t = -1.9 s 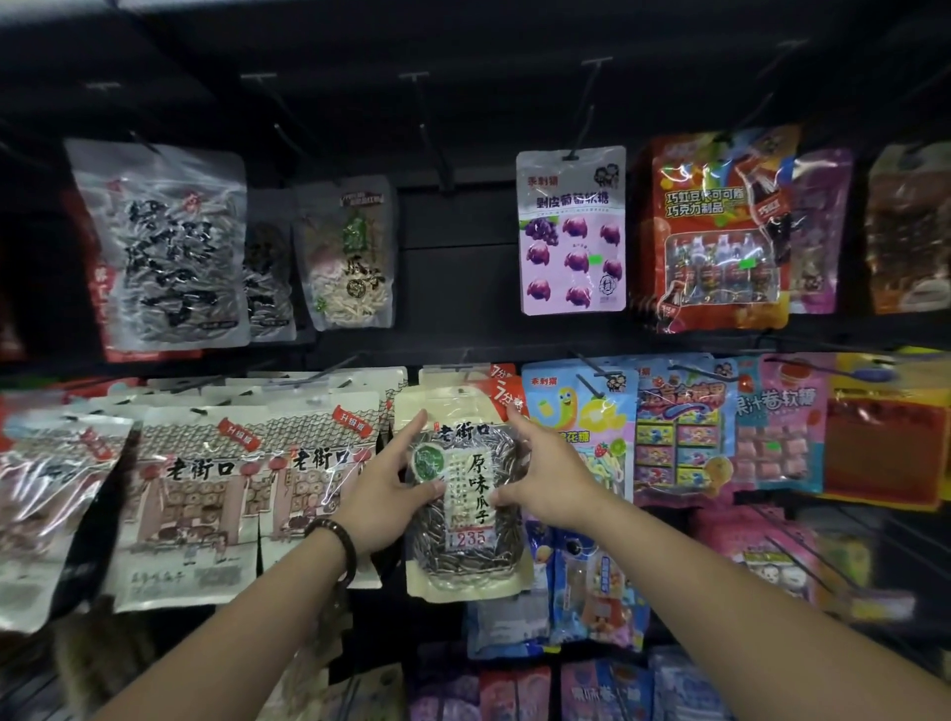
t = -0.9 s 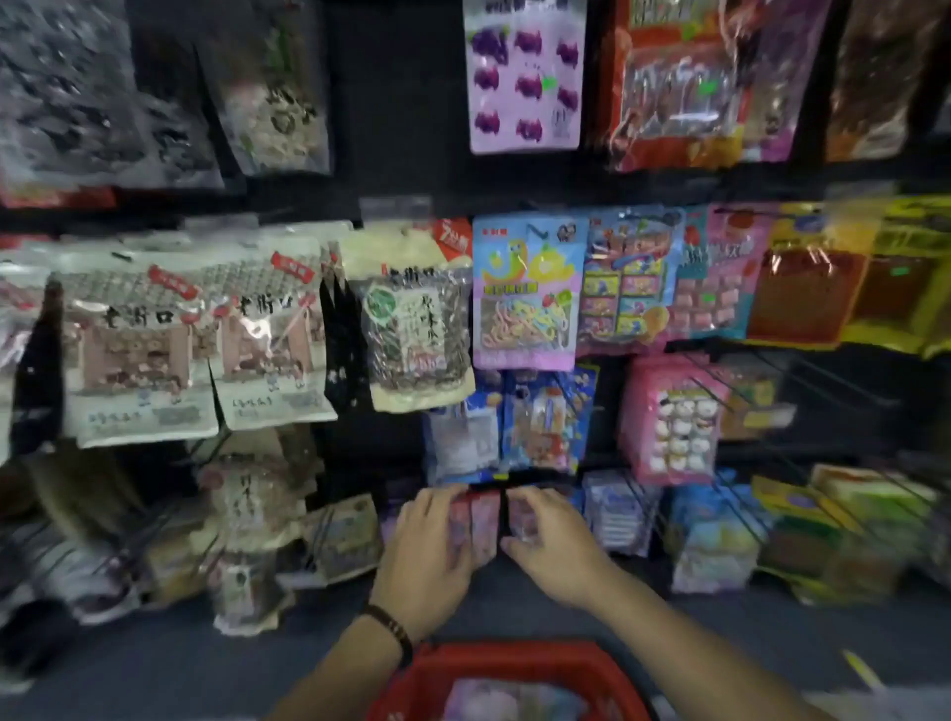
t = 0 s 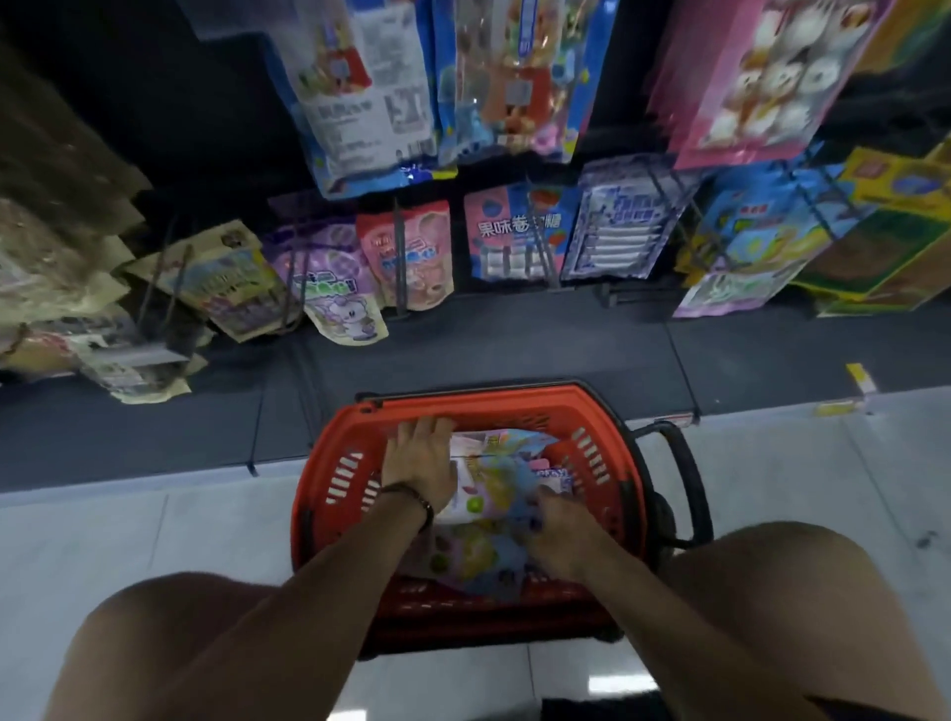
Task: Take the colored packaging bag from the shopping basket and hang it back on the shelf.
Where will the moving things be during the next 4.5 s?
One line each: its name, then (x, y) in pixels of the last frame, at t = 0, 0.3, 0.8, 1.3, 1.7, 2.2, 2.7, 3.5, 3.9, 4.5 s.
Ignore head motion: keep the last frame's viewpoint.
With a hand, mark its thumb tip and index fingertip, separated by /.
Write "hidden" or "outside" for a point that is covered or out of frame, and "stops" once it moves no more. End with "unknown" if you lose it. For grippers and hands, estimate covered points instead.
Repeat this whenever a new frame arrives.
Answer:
blue and pink marshmallow bag: (487, 479) (491, 485) (537, 467) (588, 451) (522, 339) hidden hidden hidden hidden hidden
left hand: (452, 465)/(447, 428) (436, 460)/(454, 439) (448, 516)/(481, 453) (497, 518)/(473, 437) (397, 372)/(400, 331) unknown
right hand: (510, 531)/(527, 507) (520, 518)/(533, 506) (504, 471)/(513, 463) (577, 439)/(560, 411) (610, 337)/(564, 300) outside unknown

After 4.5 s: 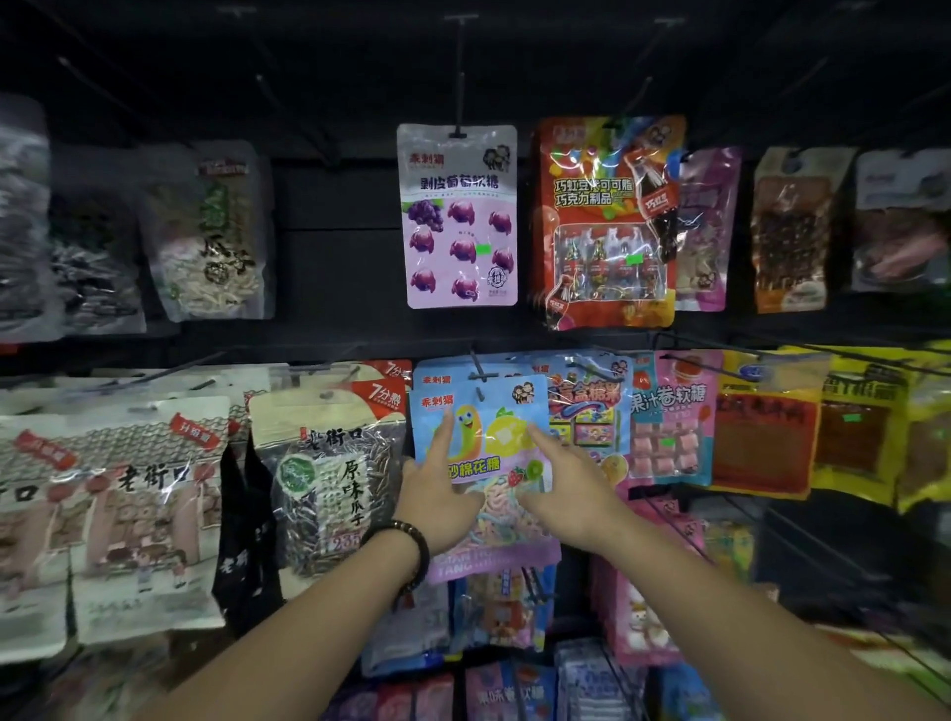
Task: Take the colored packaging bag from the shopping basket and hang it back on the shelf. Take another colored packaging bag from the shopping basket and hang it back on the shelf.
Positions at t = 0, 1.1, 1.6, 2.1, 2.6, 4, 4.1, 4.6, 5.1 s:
blue and pink marshmallow bag: (487, 473) hidden hidden hidden (489, 449) stops
blue and pink marshmallow bag: hidden outside outside outside outside outside outside (499, 540) (490, 514)
left hand: (471, 495)/(451, 405) outside outside outside outside outside outside/(373, 645) (439, 560)/(455, 455) (438, 531)/(444, 435)
right hand: (521, 492)/(532, 416) outside outside outside outside outside/(546, 680) outside/(548, 639) (523, 538)/(542, 446) (512, 507)/(528, 422)

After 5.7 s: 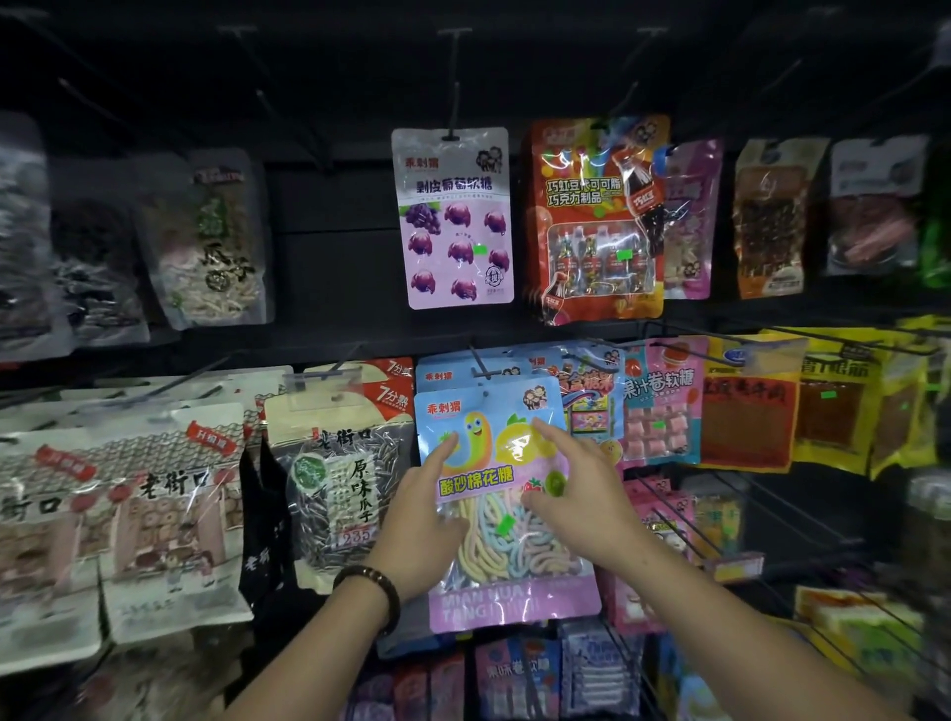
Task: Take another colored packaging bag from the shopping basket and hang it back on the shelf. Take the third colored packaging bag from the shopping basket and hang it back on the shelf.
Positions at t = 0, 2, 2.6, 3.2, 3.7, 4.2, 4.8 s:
blue and pink marshmallow bag: (502, 502) hidden (480, 392) stops
blue and pink marshmallow bag: hidden outside outside outside outside outside (509, 590)
left hand: (459, 516)/(455, 431) outside outside outside outside outside (490, 659)/(490, 555)
right hand: (526, 491)/(536, 413) outside outside outside outside outside/(547, 699) (546, 618)/(559, 511)

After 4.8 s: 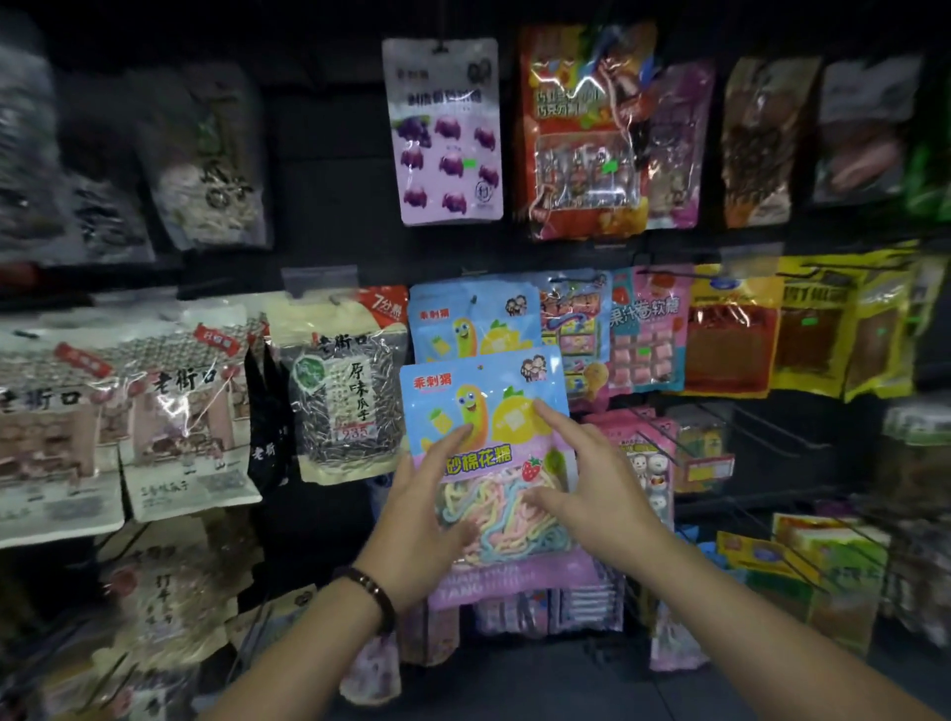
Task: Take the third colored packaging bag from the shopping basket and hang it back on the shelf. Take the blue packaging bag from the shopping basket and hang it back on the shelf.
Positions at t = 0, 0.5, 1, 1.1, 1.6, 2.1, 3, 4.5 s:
blue and pink marshmallow bag: (495, 476) (485, 393) (489, 403) (491, 402) (479, 388) stops
left hand: (474, 520)/(474, 423) (451, 426)/(456, 321) (458, 429)/(453, 330) (459, 430)/(456, 334) (469, 467)/(463, 380) outside outside outside
right hand: (526, 488)/(539, 395) (507, 402)/(524, 316) (513, 406)/(520, 321) (514, 405)/(520, 322) (511, 458)/(527, 381) outside outside outside

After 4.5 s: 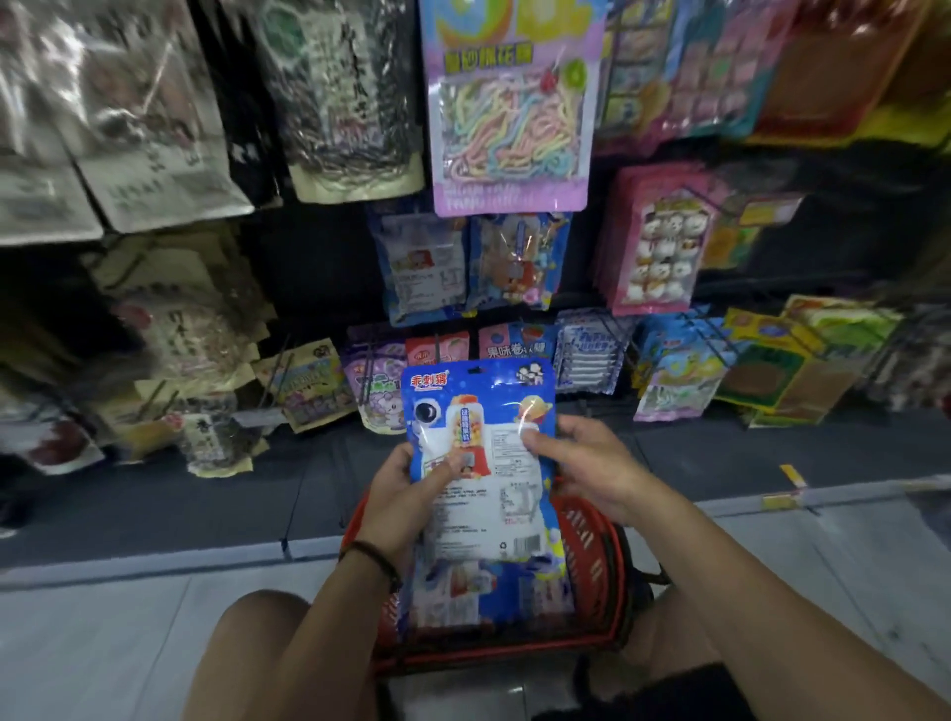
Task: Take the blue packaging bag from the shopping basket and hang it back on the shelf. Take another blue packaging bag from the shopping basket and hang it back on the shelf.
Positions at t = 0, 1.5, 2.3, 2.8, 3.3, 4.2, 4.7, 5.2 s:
dark blue candy machine bag: (481, 464) (544, 366) (563, 291) (567, 286) (559, 281) (535, 245) stops
dark blue candy machine bag: (468, 595) (468, 595) (468, 595) (468, 595) (468, 595) (468, 595) (468, 595) (453, 572)
left hand: (466, 467)/(450, 453) (519, 363)/(494, 316) (533, 306)/(518, 283) (533, 305)/(522, 280) (523, 320)/(516, 301) (485, 360)/(482, 342) (430, 538)/(433, 544) (459, 527)/(442, 536)
right hand: (522, 439)/(518, 435) (558, 366)/(581, 294) (576, 300)/(597, 240) (583, 298)/(607, 251) (576, 288)/(596, 242) (558, 355)/(567, 329) (501, 588)/(514, 578) (473, 579)/(479, 587)

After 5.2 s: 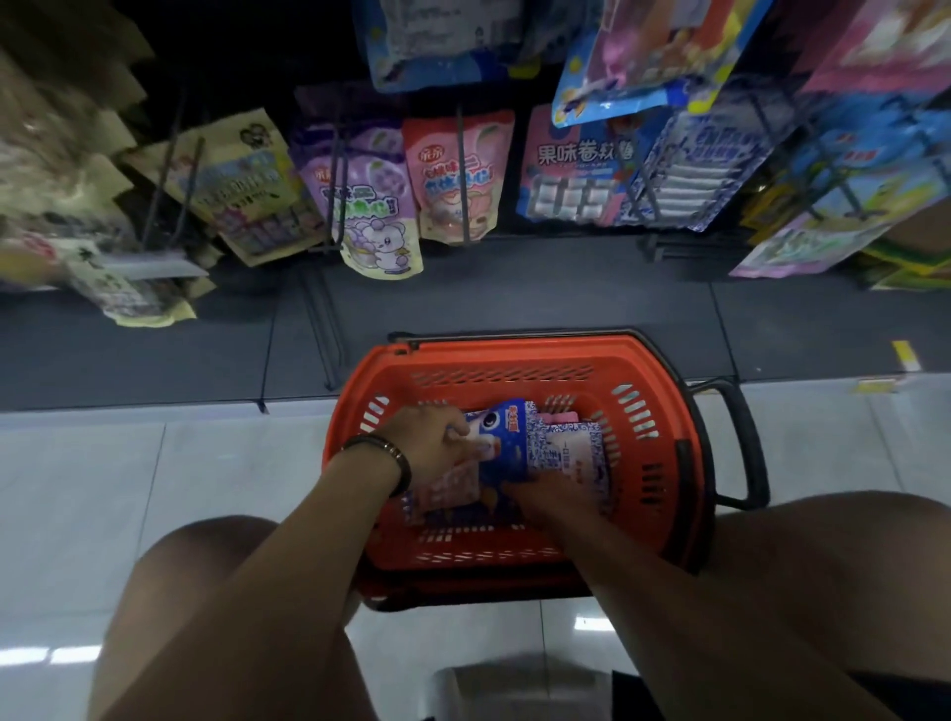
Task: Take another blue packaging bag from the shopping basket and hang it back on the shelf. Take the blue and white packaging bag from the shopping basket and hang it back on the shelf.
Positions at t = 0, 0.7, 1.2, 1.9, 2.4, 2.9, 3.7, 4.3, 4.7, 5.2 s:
dark blue candy machine bag: (473, 464) (547, 440) (627, 437) (707, 429) (729, 373) (801, 192) (816, 43) outside outside outside
left hand: (491, 444)/(465, 444) (504, 469)/(491, 388) (575, 435)/(557, 374) (726, 419)/(710, 337) (740, 350)/(619, 237) (700, 234)/(708, 30) (721, 103)/outside (669, 20)/outside (620, 85)/(533, 14) (474, 436)/(481, 426)
right hand: (500, 482)/(506, 489) (642, 419)/(614, 409) (745, 443)/(704, 394) (777, 425)/(720, 374) (816, 389)/outside (886, 234)/outside (906, 81)/outside (803, 11)/outside (786, 68)/outside (551, 457)/(550, 465)

